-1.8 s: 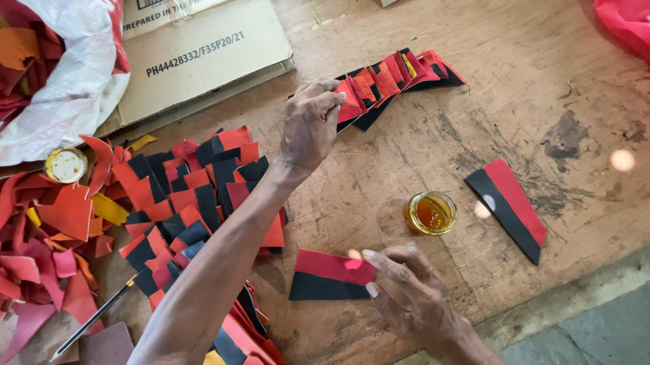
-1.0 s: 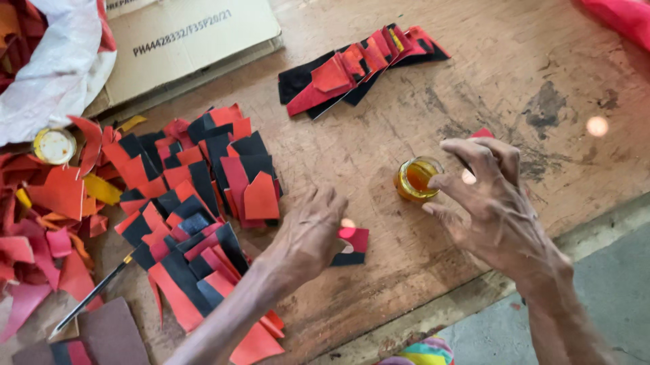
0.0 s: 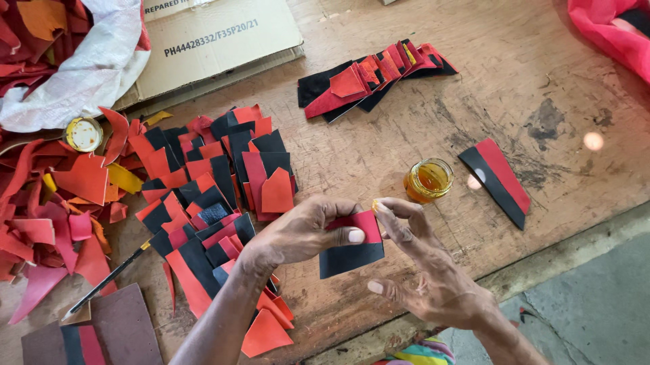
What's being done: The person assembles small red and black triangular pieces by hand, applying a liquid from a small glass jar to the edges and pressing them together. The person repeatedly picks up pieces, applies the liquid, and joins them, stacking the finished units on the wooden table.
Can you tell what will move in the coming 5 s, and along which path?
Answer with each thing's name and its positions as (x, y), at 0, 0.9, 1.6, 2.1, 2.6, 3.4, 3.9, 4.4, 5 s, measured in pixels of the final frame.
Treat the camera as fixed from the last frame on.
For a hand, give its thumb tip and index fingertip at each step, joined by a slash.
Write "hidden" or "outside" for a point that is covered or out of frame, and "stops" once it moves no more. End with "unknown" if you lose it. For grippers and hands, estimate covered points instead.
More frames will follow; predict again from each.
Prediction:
red and black leather panel: (351, 246) (343, 246) (313, 170) (339, 84) (324, 89) stops
crimson and black leather panel: (264, 174) (264, 174) (264, 174) (264, 174) (264, 174) (264, 167) (265, 168) (272, 165) (275, 166)
left hand: (365, 236)/(373, 228) (357, 234)/(367, 230) (330, 163)/(336, 155) (344, 101)/(336, 71) (322, 90)/(310, 55) (256, 141)/(239, 112) (257, 140)/(248, 90) (276, 128)/(283, 101) (267, 145)/(281, 117)
right hand: (374, 289)/(380, 208) (369, 277)/(374, 223) (376, 264)/(366, 232) (373, 243)/(367, 208) (370, 246)/(368, 208) (269, 190)/(300, 119) (268, 190)/(297, 115) (279, 186)/(302, 113) (281, 184)/(310, 91)

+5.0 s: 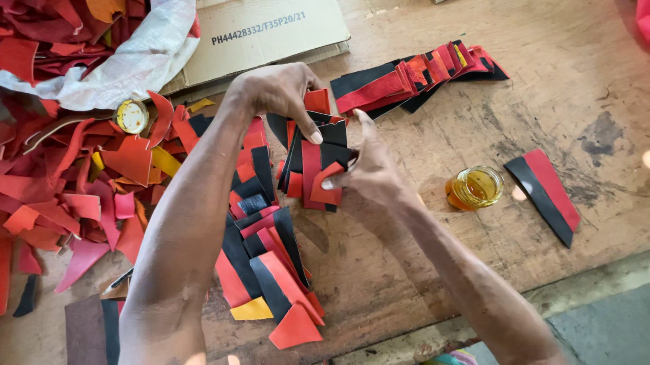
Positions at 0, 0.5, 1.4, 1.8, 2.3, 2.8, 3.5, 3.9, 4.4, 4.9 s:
stack of red and black leather pieces: (317, 160) (330, 197) (335, 199) (332, 193) stops
orange five-sided leather piece: (328, 185) (350, 221) (353, 226) (355, 230) (388, 238) (429, 250) (450, 297) (413, 248) (403, 238) (406, 239)
crimson and black leather panel: (319, 166) (336, 204) (339, 206) (340, 199) (335, 219) (361, 267) (401, 284) (388, 290) stops
left hand: (314, 145)/(327, 117) (326, 182)/(329, 138) (339, 222)/(323, 172) (341, 229)/(336, 192) (333, 221)/(326, 184) (354, 273)/(339, 252) (440, 303)/(423, 248) (411, 259)/(399, 225) (400, 247)/(396, 224) (400, 250)/(398, 222)
right hand: (323, 185)/(362, 94) (347, 228)/(372, 145) (383, 248)/(406, 186) (365, 235)/(364, 186) (399, 236)/(416, 183) (442, 247)/(461, 203) (452, 282)/(453, 211) (479, 235)/(480, 192) (497, 253)/(503, 216) (425, 300)/(443, 226)

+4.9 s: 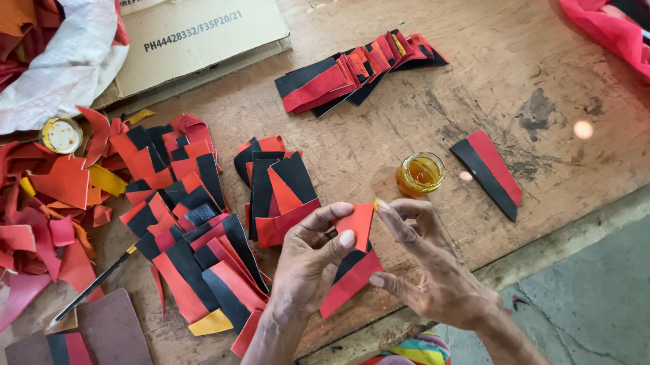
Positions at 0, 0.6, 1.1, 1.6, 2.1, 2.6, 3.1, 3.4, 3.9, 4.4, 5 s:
orange five-sided leather piece: (354, 226) (354, 223) (344, 216) (336, 224) (322, 77) (325, 76) (324, 85) stops
crimson and black leather panel: (350, 278) (350, 278) (350, 278) (350, 278) (350, 278) (350, 278) (350, 278) (364, 272) (338, 283) (333, 276) (328, 278)
left hand: (348, 238)/(346, 211) (346, 235)/(345, 207) (336, 228)/(335, 204) (332, 230)/(330, 211) (313, 94)/(315, 74) (320, 95)/(323, 73) (365, 258)/(351, 224) (366, 286)/(357, 244) (354, 279)/(361, 266) (348, 269)/(357, 258) (346, 270)/(358, 252)
right hand: (377, 284)/(382, 209) (365, 284)/(374, 228) (368, 291)/(357, 263) (377, 236)/(394, 186) (371, 225)/(380, 192) (370, 224)/(377, 187) (419, 237)/(431, 202) (420, 286)/(408, 237) (384, 322)/(375, 253) (376, 292)/(376, 249) (361, 292)/(358, 247)

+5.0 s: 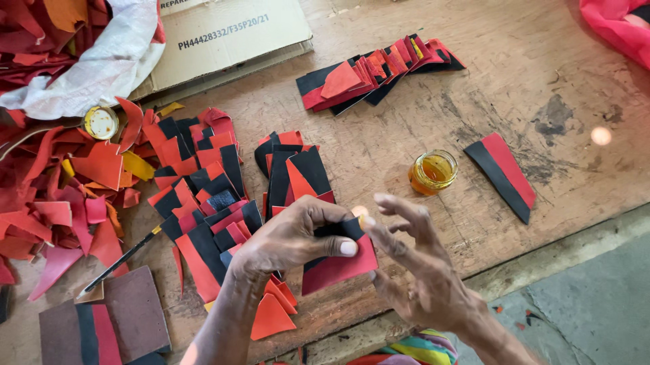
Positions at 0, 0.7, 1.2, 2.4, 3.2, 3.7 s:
crimson and black leather panel: (339, 259) (307, 171) (338, 72) (321, 85) stops
orange and black leather panel: (308, 175) (308, 175) (308, 175) (318, 177) (337, 248) (381, 257)
small crimson leather piece: (324, 199) (324, 199) (324, 199) (324, 199) (371, 256) (370, 255)
left hand: (356, 250)/(369, 236) (319, 156)/(315, 151) (342, 100)/(332, 68) (313, 211)/(303, 146) (276, 189)/(267, 165) (365, 260)/(356, 216)
right hand: (370, 274)/(369, 226) (394, 262)/(385, 231) (384, 234)/(376, 202) (342, 205)/(364, 145) (363, 240)/(345, 188) (434, 207)/(466, 117)

